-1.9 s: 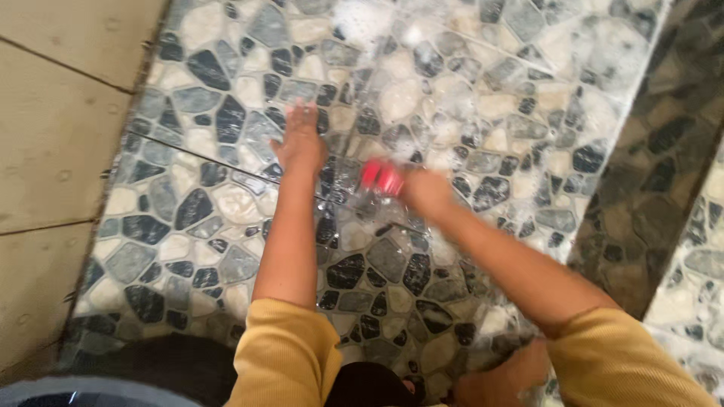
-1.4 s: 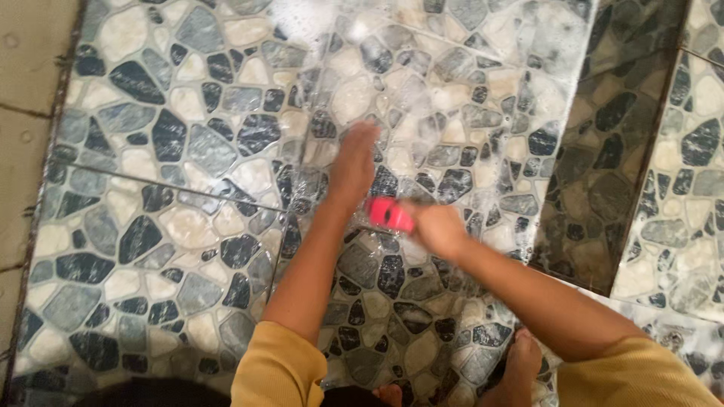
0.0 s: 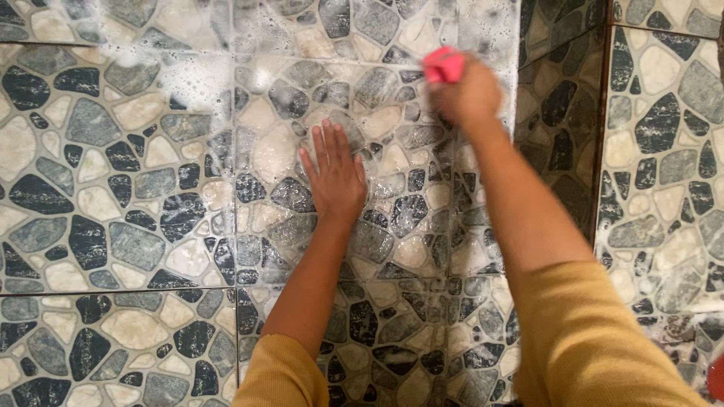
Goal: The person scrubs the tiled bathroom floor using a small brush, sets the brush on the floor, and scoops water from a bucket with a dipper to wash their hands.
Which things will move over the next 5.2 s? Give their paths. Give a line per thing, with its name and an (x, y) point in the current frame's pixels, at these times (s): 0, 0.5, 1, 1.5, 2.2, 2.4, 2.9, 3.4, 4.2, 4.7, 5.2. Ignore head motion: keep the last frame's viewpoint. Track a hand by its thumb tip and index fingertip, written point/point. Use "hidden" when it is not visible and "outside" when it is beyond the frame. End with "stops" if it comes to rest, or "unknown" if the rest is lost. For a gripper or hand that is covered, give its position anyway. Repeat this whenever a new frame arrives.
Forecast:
small pink scrub brush: (445, 68) (501, 46) (468, 113) (313, 64) (429, 85) (475, 62) (494, 43) (488, 81) (460, 118) (439, 199) (465, 118)
left hand: (357, 158)/(335, 125) (360, 153)/(339, 121) (361, 153)/(340, 121) (362, 151)/(340, 119) (360, 146)/(340, 112) (361, 145)/(340, 112) (354, 140)/(330, 109) (354, 141)/(330, 108) (369, 172)/(353, 140) (452, 195)/(408, 162) (458, 134)/(457, 105)
right hand: (420, 84)/(447, 74) (480, 58)/(511, 52) (455, 125)/(485, 115) (323, 81)/(340, 57) (423, 106)/(449, 98) (452, 78)/(475, 70) (468, 61)/(500, 53) (465, 96)/(496, 87) (451, 136)/(474, 116) (490, 163)/(525, 109) (554, 170)/(584, 106)

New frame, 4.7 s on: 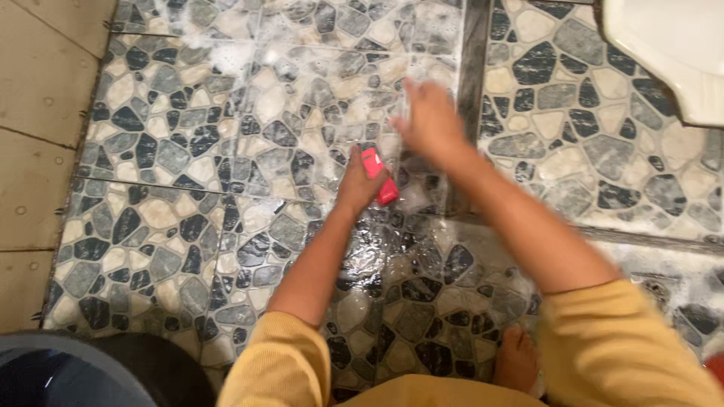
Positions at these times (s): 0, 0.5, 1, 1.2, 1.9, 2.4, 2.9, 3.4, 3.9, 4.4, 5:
small pink scrub brush: (379, 176) (403, 118) (431, 79) (433, 42) (427, 149) (427, 172) (423, 182) (386, 154) (403, 150) (408, 131) (395, 131)
left hand: (386, 169)/(352, 145) (399, 131)/(394, 107) (427, 87)/(426, 62) (432, 55)/(429, 32) (423, 154)/(420, 131) (416, 181)/(425, 159) (404, 185)/(414, 164) (379, 163)/(377, 137) (386, 158)/(394, 138) (402, 141)/(401, 112) (388, 144)/(388, 116)
right hand: (394, 125)/(413, 83) (444, 127)/(454, 77) (464, 44)/(485, 9) (468, 47)/(484, 14) (482, 46)/(492, 17) (480, 58)/(494, 40) (479, 67)/(497, 37) (472, 77)/(493, 35) (475, 75)/(494, 32) (467, 75)/(490, 31) (457, 70)/(479, 22)

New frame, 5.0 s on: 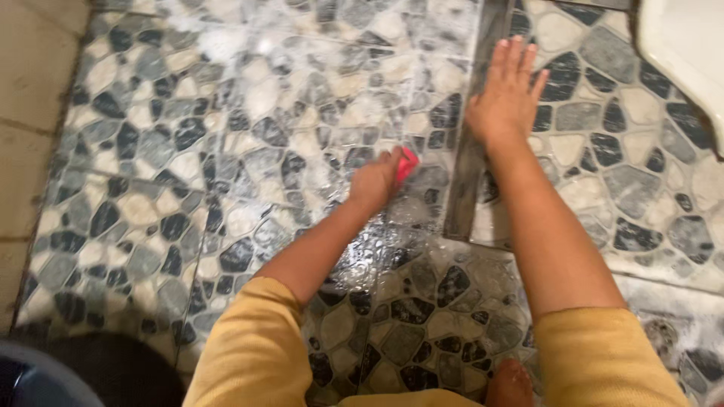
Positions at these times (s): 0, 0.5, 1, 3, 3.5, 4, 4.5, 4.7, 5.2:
small pink scrub brush: (404, 164) (338, 170) (294, 189) (171, 98) (189, 41) (204, 28) (258, 8) (191, 78) (194, 55)
left hand: (396, 177)/(396, 147) (312, 167)/(329, 161) (219, 192)/(222, 187) (219, 170)/(192, 164) (220, 170)/(192, 163) (220, 168)/(194, 161) (219, 168)/(195, 162) (221, 169)/(196, 163) (227, 172)/(201, 166)
right hand: (477, 97)/(506, 39) (335, 184)/(350, 145) (314, 194)/(305, 176) (183, 95)/(169, 86) (199, 59)/(181, 28) (207, 53)/(201, 26) (261, 34)/outside (198, 86)/(200, 76) (205, 65)/(211, 50)

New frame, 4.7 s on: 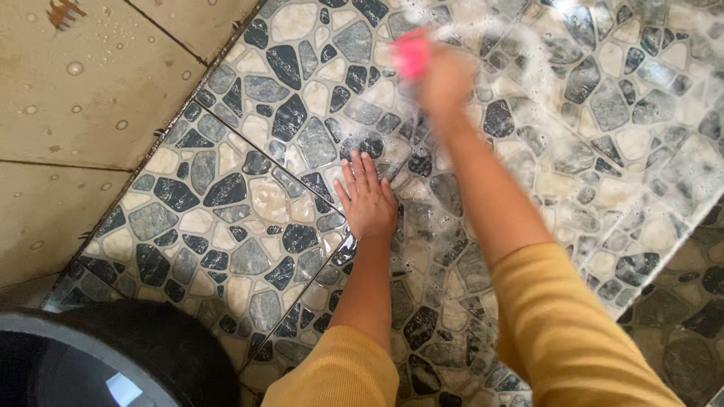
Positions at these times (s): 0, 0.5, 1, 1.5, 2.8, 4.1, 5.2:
small pink scrub brush: (413, 55) (420, 21) (437, 95) (366, 236) (420, 309) (588, 140) (691, 40)
left hand: (385, 179)/(363, 154) (387, 183)/(365, 158) (388, 178)/(366, 152) (295, 222)/(293, 195) (373, 245)/(353, 220) (497, 182)/(492, 146) (489, 162)/(483, 127)
right hand: (413, 69)/(424, 61) (422, 40)/(441, 31) (452, 101)/(472, 74) (381, 254)/(370, 217) (438, 323)/(441, 293) (593, 165)/(607, 144) (659, 52)/(707, 33)

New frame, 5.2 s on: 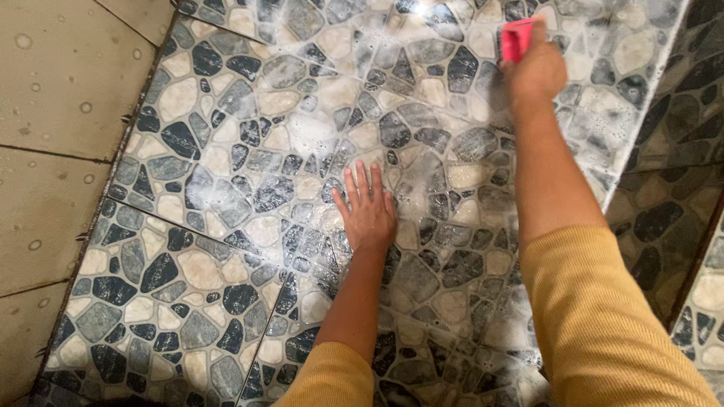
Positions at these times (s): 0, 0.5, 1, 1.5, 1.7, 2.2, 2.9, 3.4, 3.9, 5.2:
small pink scrub brush: (518, 42) (491, 93) (428, 154) (408, 118) (455, 49) (395, 34) (468, 166) (403, 229) (301, 289) (380, 389)
left hand: (390, 193)/(374, 165) (389, 193)/(372, 163) (386, 198)/(367, 170) (385, 196)/(367, 167) (386, 193)/(366, 164) (388, 190)/(369, 162) (344, 236)/(327, 216) (316, 327)/(289, 308) (292, 358)/(249, 346) (336, 362)/(324, 333)
right hand: (499, 57)/(527, 33) (480, 112)/(508, 86) (440, 164)/(442, 134) (423, 128)/(416, 93) (438, 66)/(458, 44) (389, 58)/(395, 28) (462, 184)/(484, 172) (412, 239)/(424, 229) (319, 293)/(304, 282) (399, 398)/(392, 364)

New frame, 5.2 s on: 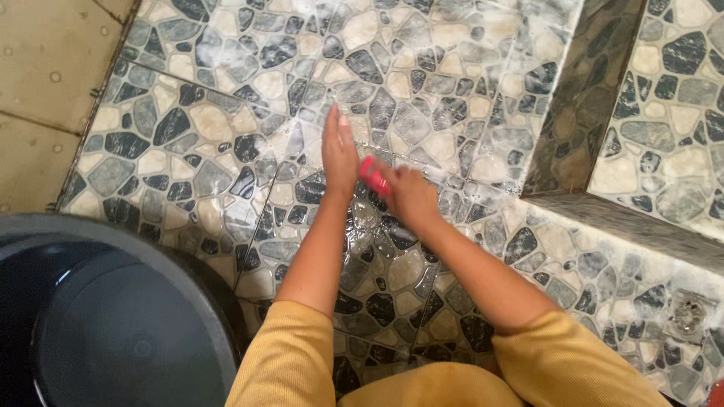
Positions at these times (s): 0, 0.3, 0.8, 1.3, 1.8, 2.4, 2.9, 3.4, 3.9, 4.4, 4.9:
small pink scrub brush: (376, 176) (493, 141) (443, 144) (373, 153) (454, 34) (409, 34) (393, 74) (308, 28) outside outside outside
left hand: (344, 122)/(335, 105) (352, 128)/(347, 111) (349, 127)/(344, 110) (352, 129)/(337, 113) (357, 127)/(317, 106) (359, 127)/(305, 105) (332, 119)/(306, 94) (324, 64)/(297, 46) (334, 56)/(299, 39) (335, 53)/(296, 38) (332, 58)/(296, 45)
right hand: (391, 187)/(390, 154) (475, 156)/(499, 127) (442, 159)/(455, 139) (389, 164)/(382, 140) (450, 45)/(468, 33) (403, 51)/(418, 24) (407, 85)/(401, 61) (328, 32)/(321, 21) outside outside outside

